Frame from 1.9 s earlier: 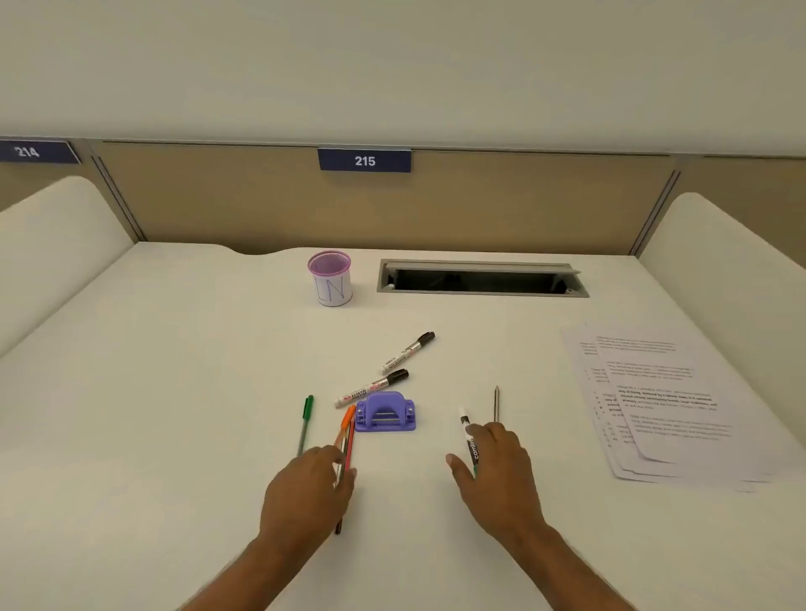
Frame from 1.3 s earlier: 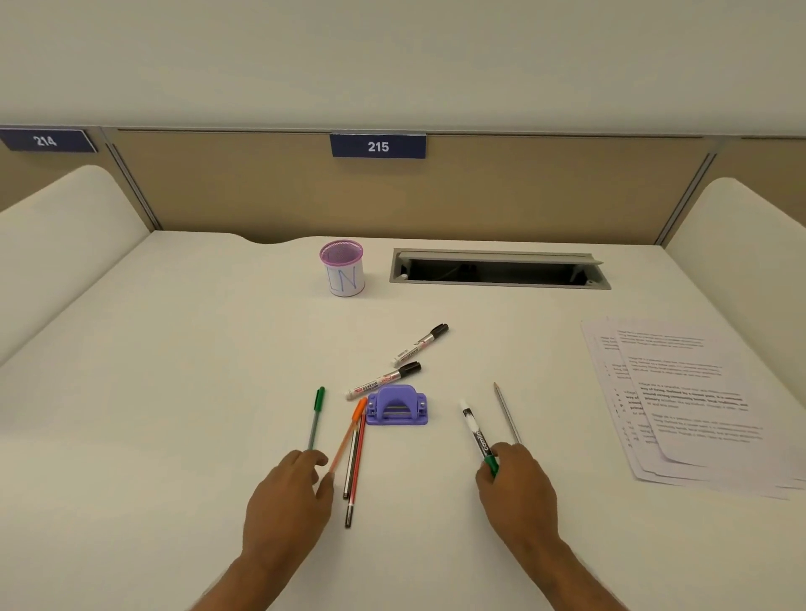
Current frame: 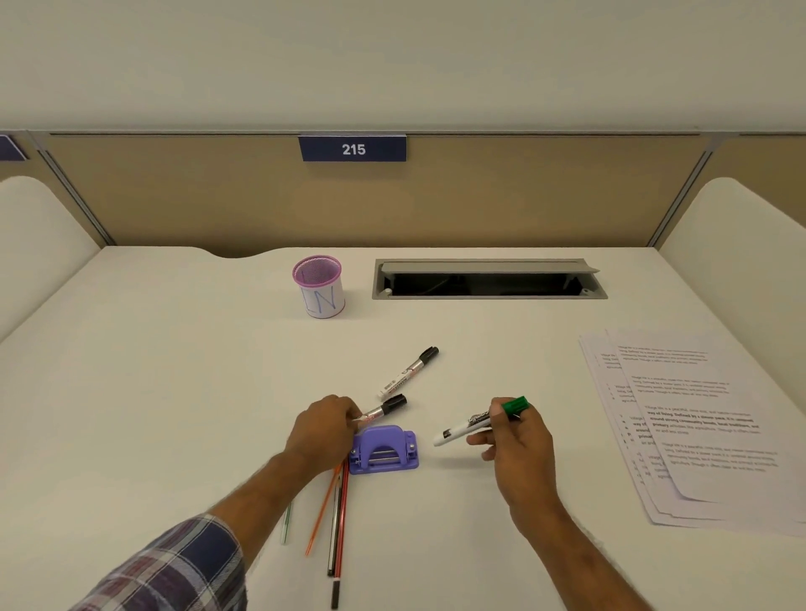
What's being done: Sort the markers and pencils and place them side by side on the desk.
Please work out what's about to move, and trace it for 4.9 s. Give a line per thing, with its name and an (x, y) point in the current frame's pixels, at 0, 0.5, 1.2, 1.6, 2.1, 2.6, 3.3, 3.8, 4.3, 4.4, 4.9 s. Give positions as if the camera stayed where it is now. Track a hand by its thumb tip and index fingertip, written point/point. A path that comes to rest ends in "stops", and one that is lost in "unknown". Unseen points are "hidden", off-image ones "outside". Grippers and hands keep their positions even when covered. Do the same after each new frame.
green-capped white marker: (480, 422) (447, 405) (382, 414) (346, 400) (337, 408) (310, 409) (211, 438) (169, 434) (143, 421) (144, 418) (137, 423)
black-capped white marker: (373, 415) (387, 380) (370, 413) (331, 404) (322, 412) (299, 414) (200, 439) (161, 435) (133, 423) stops
black-capped white marker: (408, 373) (408, 373) (408, 373) (401, 377) (420, 381) (337, 404) (228, 436) (180, 436) (158, 433) (157, 430) (153, 423)
left hand: (352, 416)/(356, 413) (407, 405)/(394, 388) (379, 426)/(385, 428) (341, 423)/(350, 424) (334, 421)/(340, 429) (309, 416)/(325, 414) (215, 451)/(230, 435) (166, 441)/(167, 439) (144, 426)/(137, 424) (144, 427)/(138, 421) (116, 466)/(111, 427)
right hand: (496, 404)/(488, 406) (457, 388)/(448, 375) (413, 376)/(412, 386) (393, 362)/(416, 359) (408, 390)/(427, 376) (330, 424)/(318, 398) (217, 458)/(192, 446) (168, 451)/(169, 424) (146, 438)/(146, 427) (139, 433)/(146, 423) (107, 476)/(137, 419)

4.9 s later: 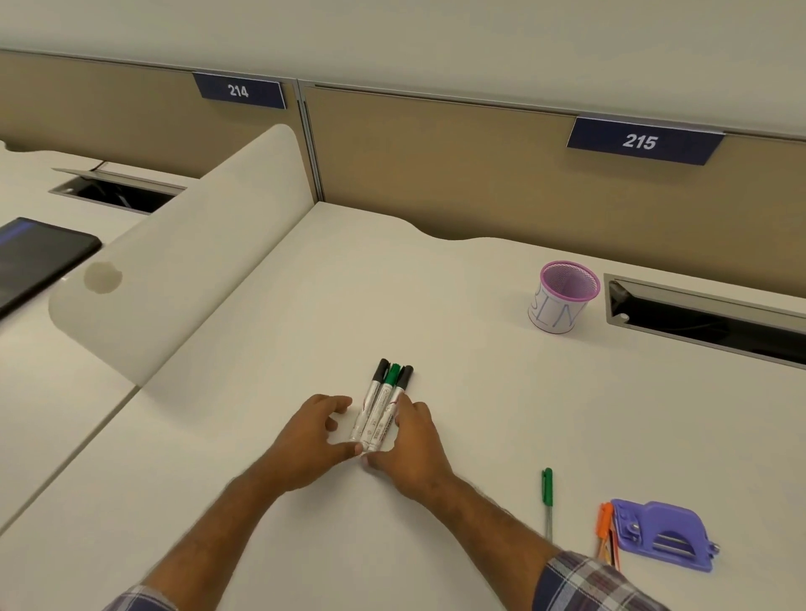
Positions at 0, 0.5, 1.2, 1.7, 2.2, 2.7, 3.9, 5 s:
thin green-capped pen: (548, 519) (548, 519) (548, 519) (548, 519) (526, 557) (567, 572) (552, 598) (489, 563)
orange pen: (601, 551) (601, 551) (601, 551) (601, 551) (601, 551) (601, 551) (548, 539) (495, 510)
red pencil: (616, 554) (616, 554) (616, 554) (616, 554) (616, 554) (616, 554) (598, 593) (485, 529)
black and white striped pencil: (611, 554) (611, 554) (611, 554) (611, 554) (611, 554) (611, 554) (609, 591) (496, 513)
left hand: (361, 445)/(350, 399) (355, 449)/(358, 403) (361, 456)/(364, 415) (541, 531)/(536, 515) (541, 551)/(524, 533) (602, 578)/(575, 554) (550, 552)/(559, 570) (482, 507)/(492, 505)
right hand: (357, 455)/(379, 401) (361, 444)/(381, 400) (456, 473)/(470, 439) (652, 584)/(634, 574) outside/(656, 593) (632, 599)/(633, 592) (603, 582)/outside (492, 512)/(498, 506)

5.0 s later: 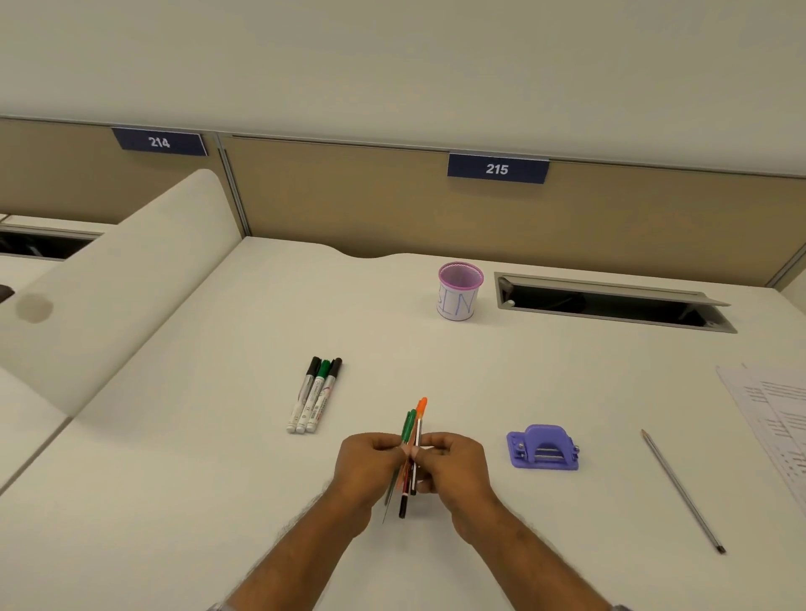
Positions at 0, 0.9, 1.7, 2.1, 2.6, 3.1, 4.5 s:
thin green-capped pen: (398, 464) (351, 396) (327, 388) (327, 388) (325, 377) (327, 381) (329, 390)
orange pen: (412, 447) (363, 409) (354, 407) (340, 406) (338, 396) stops
red pencil: (408, 469) (370, 426) (360, 406) (346, 409) (342, 399) (345, 387) (344, 387)
black and white striped pencil: (416, 454) (379, 414) (365, 403) (350, 405) (347, 397) stops
left hand: (403, 448)/(411, 446) (364, 421)/(351, 391) (342, 467)/(308, 394) (327, 438)/(292, 379) (325, 431)/(303, 373) (316, 434)/(302, 377) (317, 428)/(299, 380)
right hand: (410, 449)/(414, 444) (371, 410)/(378, 392) (348, 411)/(361, 393) (343, 410)/(350, 395) (326, 422)/(334, 388) (321, 426)/(332, 395) (319, 423)/(337, 401)

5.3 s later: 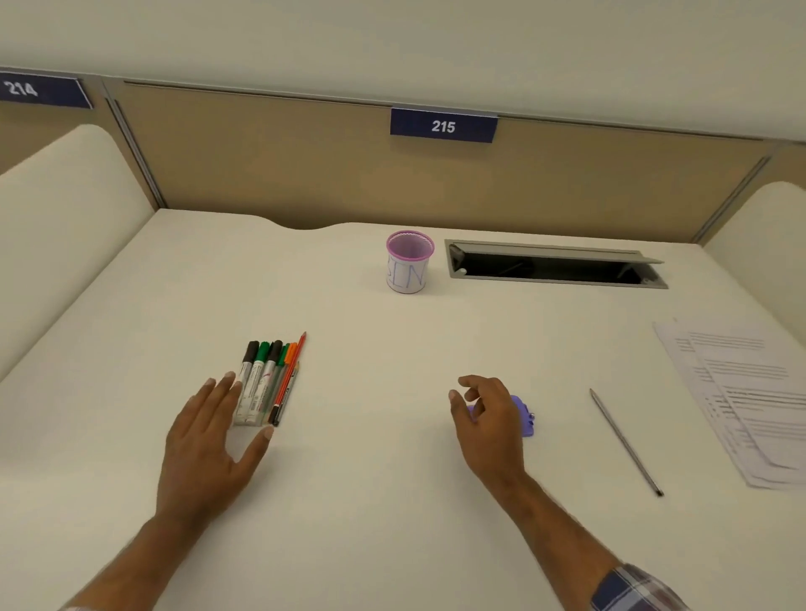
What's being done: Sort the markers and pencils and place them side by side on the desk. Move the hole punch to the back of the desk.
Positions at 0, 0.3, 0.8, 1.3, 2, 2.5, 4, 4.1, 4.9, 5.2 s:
silver-gray pencil: (626, 442) (626, 442) (607, 438) (482, 347) (309, 381) (297, 380) (303, 373) stops
purple hole punch: (514, 416) (514, 416) (514, 416) (514, 416) (514, 416) (514, 416) (502, 418) (502, 418) (524, 328) (517, 299)
left hand: (265, 426)/(237, 385) (373, 458)/(359, 409) (400, 452)/(376, 396) (402, 451)/(376, 395) (398, 444)/(378, 398) (396, 440)/(379, 396) (486, 435)/(452, 395) (490, 434)/(466, 403) (512, 337)/(499, 325) (506, 305)/(493, 295)
right hand: (456, 393)/(459, 384) (587, 411)/(585, 400) (614, 444)/(615, 444) (487, 341)/(491, 330) (309, 375)/(316, 373) (303, 371)/(307, 369) (517, 437)/(525, 405) (517, 440)/(520, 410) (538, 338)/(544, 325) (529, 308)/(535, 298)

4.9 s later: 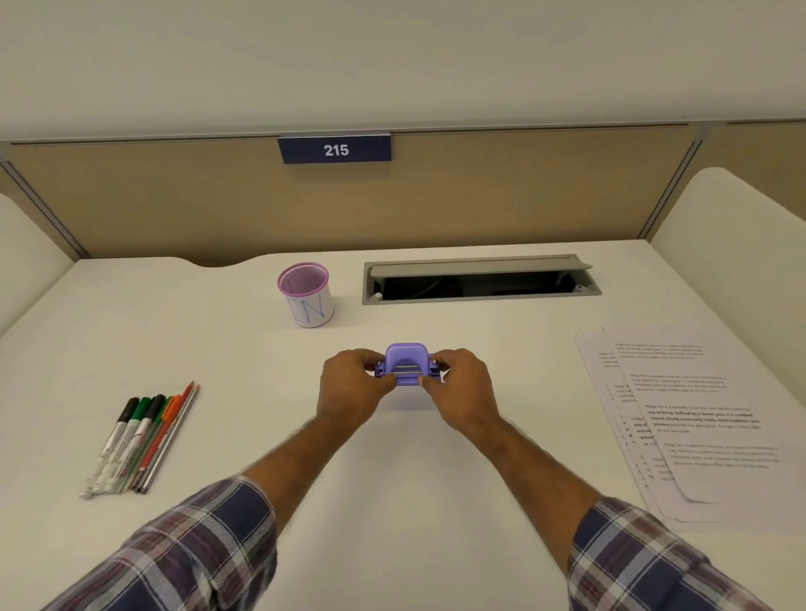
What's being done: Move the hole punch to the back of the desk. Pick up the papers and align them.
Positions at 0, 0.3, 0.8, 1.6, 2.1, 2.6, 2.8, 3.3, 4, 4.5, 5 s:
purple hole punch: (407, 364) (414, 328) (411, 309) stops
stack of printed papers: (696, 425) (696, 425) (696, 425) (696, 425) (696, 425) (696, 425) (674, 436) (647, 441) (594, 427) (519, 413) (478, 340)
left hand: (392, 376)/(383, 362) (401, 336)/(391, 325) (401, 317)/(395, 306) (438, 385)/(421, 363) (520, 447)/(505, 417) (647, 469)/(619, 441) (640, 456)/(626, 447) (625, 454)/(623, 438) (557, 461)/(550, 437) (481, 424)/(473, 400) (408, 399)/(405, 367)
right hand: (422, 374)/(432, 358) (427, 337)/(437, 324) (423, 314)/(430, 306) (490, 365)/(500, 346) (657, 449)/(662, 429) (650, 478)/(646, 457) (663, 485)/(653, 462) (641, 487)/(634, 461) (684, 439)/(665, 435) (592, 441)/(586, 416) (536, 409)/(538, 378)

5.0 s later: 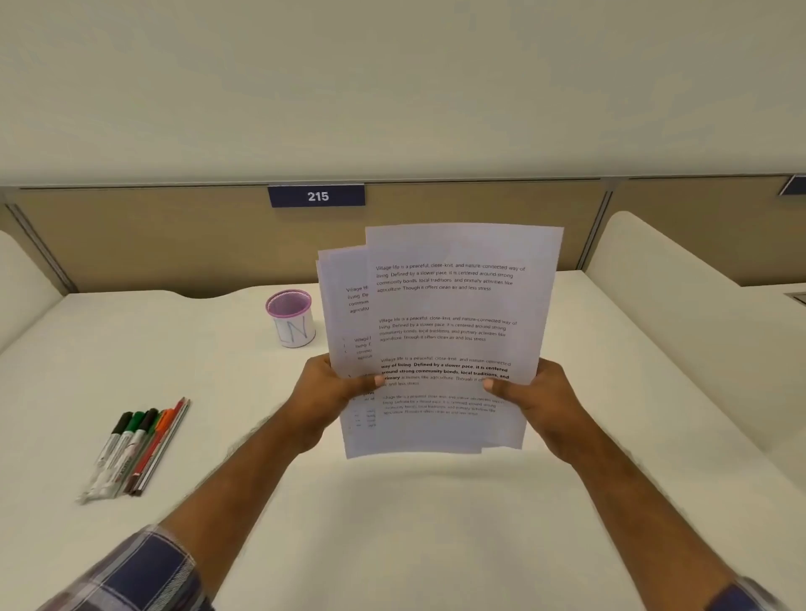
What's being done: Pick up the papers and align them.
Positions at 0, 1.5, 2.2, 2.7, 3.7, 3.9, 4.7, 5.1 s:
stack of printed papers: (441, 343) (390, 349) (406, 363) (387, 397) (394, 428) (396, 422) (401, 435) (383, 407)
left hand: (383, 382)/(380, 359) (343, 351)/(336, 333) (298, 382)/(305, 363) (297, 386)/(306, 376) (319, 421)/(322, 409) (318, 425)/(323, 416) (326, 444)/(331, 433) (312, 417)/(314, 409)
right hand: (483, 383)/(484, 360) (471, 407)/(479, 384) (475, 402)/(471, 378) (468, 406)/(461, 384) (471, 414)/(470, 399) (474, 412)/(474, 402) (473, 441)/(473, 423) (482, 425)/(506, 403)

